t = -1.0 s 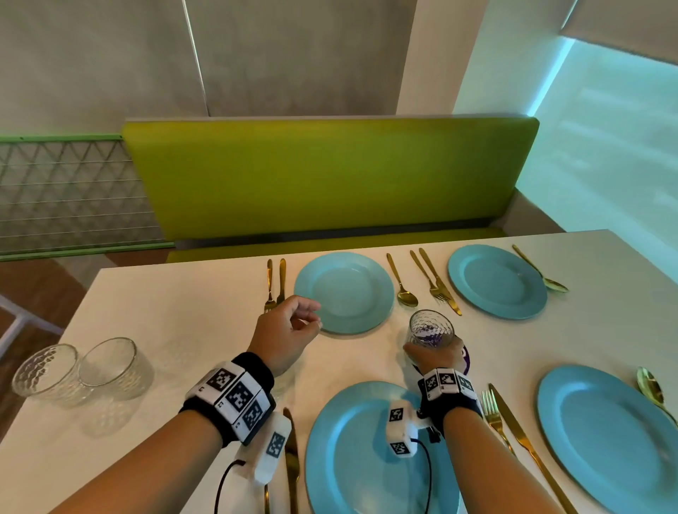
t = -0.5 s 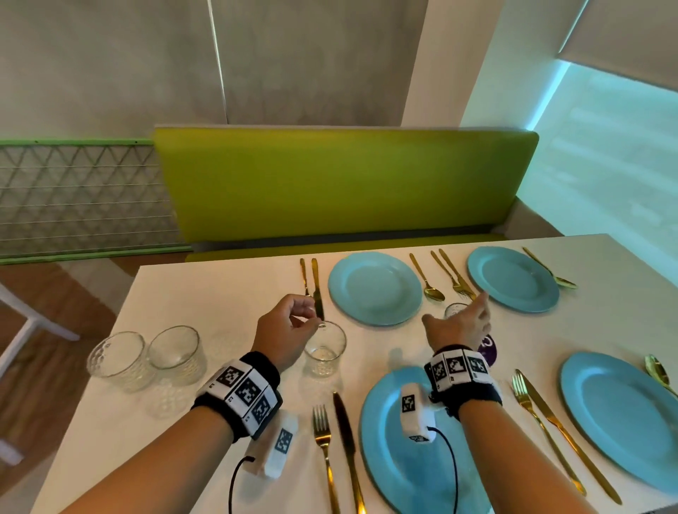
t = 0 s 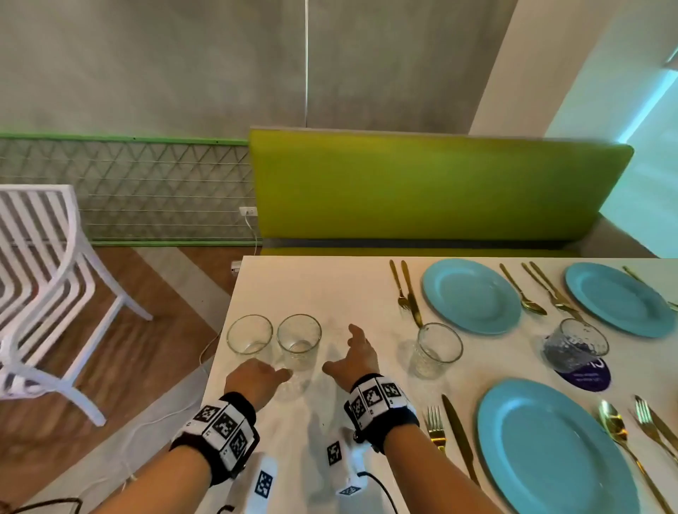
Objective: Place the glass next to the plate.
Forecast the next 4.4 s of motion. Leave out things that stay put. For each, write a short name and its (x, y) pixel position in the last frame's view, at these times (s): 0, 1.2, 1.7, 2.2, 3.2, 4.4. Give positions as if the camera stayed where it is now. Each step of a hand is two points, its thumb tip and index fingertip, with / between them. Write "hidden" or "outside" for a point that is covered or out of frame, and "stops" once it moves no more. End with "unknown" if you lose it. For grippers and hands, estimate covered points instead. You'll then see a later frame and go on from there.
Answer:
clear dimpled glass: (251, 340) (331, 274) (566, 253) (629, 274) outside outside
clear textured glass: (299, 341) (436, 292) (676, 325) (636, 351) outside outside
left hand: (292, 367)/(275, 382) (348, 299)/(323, 263) (587, 284)/(536, 246) (652, 302)/(593, 264) outside (666, 302)/(667, 291)
right hand: (323, 363)/(350, 324) (416, 315)/(444, 285) (648, 334)/outside (624, 361)/(649, 352) outside outside

